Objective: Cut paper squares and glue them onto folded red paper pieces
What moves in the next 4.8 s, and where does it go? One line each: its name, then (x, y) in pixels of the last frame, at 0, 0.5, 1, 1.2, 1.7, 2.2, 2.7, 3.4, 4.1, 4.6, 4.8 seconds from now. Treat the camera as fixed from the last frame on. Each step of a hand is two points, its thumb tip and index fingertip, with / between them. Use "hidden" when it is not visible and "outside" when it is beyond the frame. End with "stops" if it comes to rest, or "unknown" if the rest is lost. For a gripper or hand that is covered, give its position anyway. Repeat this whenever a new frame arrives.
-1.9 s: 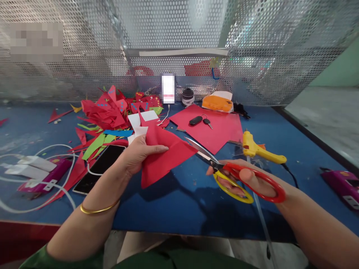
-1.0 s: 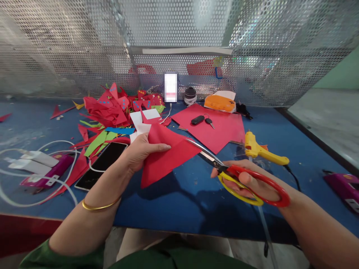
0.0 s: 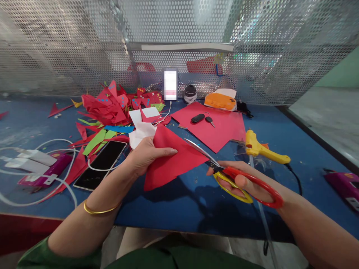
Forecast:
folded red paper triangle: (172, 158) (172, 159) (172, 159) (171, 157) (177, 166) (179, 169) (180, 169) (178, 172) (182, 172) (185, 179) (185, 179)
left hand: (180, 151)/(176, 144) (181, 152)/(176, 146) (180, 150)/(176, 146) (180, 150)/(175, 145) (186, 159)/(182, 152) (190, 164)/(186, 157) (189, 162)/(186, 156) (183, 147)/(182, 147) (184, 149)/(183, 147) (190, 156)/(188, 155) (190, 156)/(188, 155)
right hand: (241, 179)/(209, 175) (230, 179)/(208, 178) (240, 183)/(206, 177) (252, 184)/(207, 177) (254, 180)/(209, 180) (243, 182)/(223, 191) (232, 180)/(216, 187) (235, 184)/(216, 186) (238, 186)/(225, 187) (229, 188)/(218, 187) (228, 186)/(219, 188)

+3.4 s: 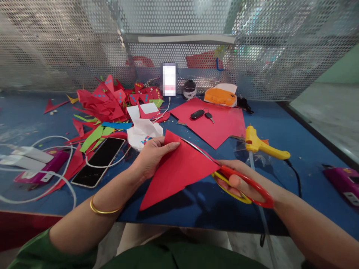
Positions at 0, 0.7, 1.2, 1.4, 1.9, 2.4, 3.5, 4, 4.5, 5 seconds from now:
folded red paper triangle: (177, 168) (181, 168) (184, 176) (184, 176) (184, 175) (185, 176) (186, 181) stops
left hand: (182, 143)/(181, 143) (183, 145)/(182, 143) (189, 152)/(187, 151) (189, 152)/(187, 151) (188, 151)/(187, 150) (184, 145)/(180, 148) (187, 149)/(185, 154) stops
right hand: (235, 180)/(215, 182) (238, 182)/(224, 183) (228, 184)/(217, 183) (227, 182)/(218, 184) (222, 180)/(217, 184) (238, 187)/(222, 184) (241, 180)/(223, 188) (229, 187)/(216, 185) (223, 185)/(217, 185) (228, 189)/(214, 184)

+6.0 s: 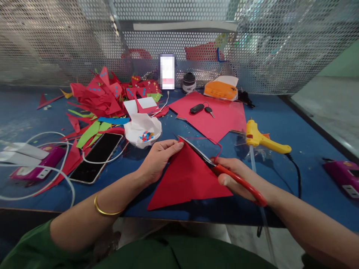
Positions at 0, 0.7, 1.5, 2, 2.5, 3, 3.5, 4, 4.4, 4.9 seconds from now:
folded red paper triangle: (186, 180) (184, 178) (179, 178) (178, 188) (179, 188) (176, 187) (178, 162) (182, 165) (184, 170) (182, 159)
scissors with red and yellow handles: (220, 170) (221, 158) (213, 139) (205, 146) (202, 122) (208, 121) stops
left hand: (186, 145)/(183, 152) (184, 144)/(186, 141) (180, 146)/(184, 147) (185, 155)/(190, 160) (185, 156)/(190, 161) (185, 157)/(189, 160) (177, 136)/(180, 135) (184, 140)/(184, 138) (189, 141)/(185, 143) (165, 155)/(172, 153)
right hand: (218, 180)/(215, 179) (223, 158)/(210, 163) (200, 141)/(207, 139) (201, 149)/(206, 140) (201, 122)/(204, 120) (177, 123)/(178, 125) (276, 139)/(268, 132) (266, 142)/(256, 132) (221, 151)/(217, 140) (195, 156)/(187, 156)

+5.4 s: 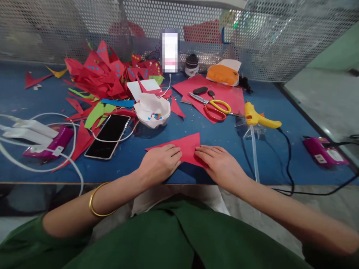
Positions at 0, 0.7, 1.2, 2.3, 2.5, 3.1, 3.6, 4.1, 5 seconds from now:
folded red paper triangle: (184, 148) (185, 148) (187, 146) (188, 145) (188, 145) (190, 144) (191, 146) (192, 145) (187, 145)
left hand: (183, 159)/(182, 155) (175, 150)/(174, 155) (176, 144)/(174, 148) (178, 143)/(176, 145) (179, 142)/(177, 142) (194, 160)/(195, 146) (193, 164)/(194, 148) (195, 165)/(196, 149) (198, 175)/(196, 152)
right hand: (204, 160)/(193, 154) (196, 148)/(201, 140) (198, 144)/(203, 137) (200, 143)/(203, 135) (200, 143)/(203, 135) (200, 144)/(204, 137) (215, 140)/(217, 131) (206, 162)/(203, 147) (198, 169)/(198, 152)

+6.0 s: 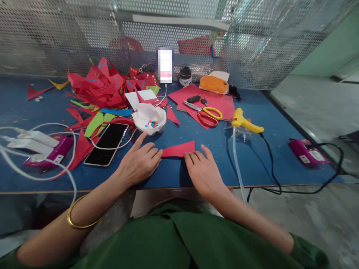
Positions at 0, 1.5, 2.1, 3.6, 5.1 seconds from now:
folded red paper triangle: (178, 150) (183, 137) (193, 132) (194, 123) (181, 112)
left hand: (161, 155)/(163, 155) (172, 129)/(170, 137) (159, 107)/(158, 114) (182, 132)/(181, 133) (176, 115)/(173, 112)
right hand: (190, 162)/(185, 156) (203, 114)/(203, 121) (195, 125)/(196, 129) (198, 115)/(200, 115) (204, 111)/(205, 110)

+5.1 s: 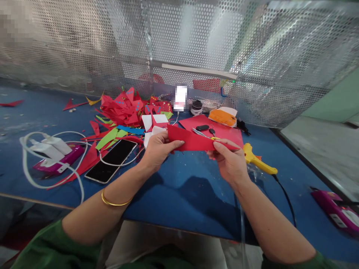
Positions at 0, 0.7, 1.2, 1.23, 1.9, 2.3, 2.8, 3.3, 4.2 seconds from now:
folded red paper triangle: (191, 140) (174, 135) (165, 129) (164, 128) (160, 122) (150, 116) (155, 121) (159, 125) (159, 125)
scissors with red and yellow handles: (211, 137) (211, 137) (207, 141) (207, 141) (215, 135) (217, 133) (206, 152) (201, 151) (196, 150)
left hand: (185, 142)/(182, 139) (186, 143)/(183, 144) (174, 136)/(173, 137) (173, 136)/(173, 137) (169, 128)/(169, 129) (162, 121)/(163, 121) (169, 127)/(169, 129) (175, 133)/(174, 133) (175, 133)/(175, 133)
right hand: (213, 143)/(214, 142) (201, 149)/(198, 150) (208, 147)/(210, 141) (208, 147)/(210, 141) (206, 139)/(209, 134) (217, 143)/(209, 133) (196, 164)/(194, 148) (194, 163)/(191, 151) (191, 161)/(189, 150)

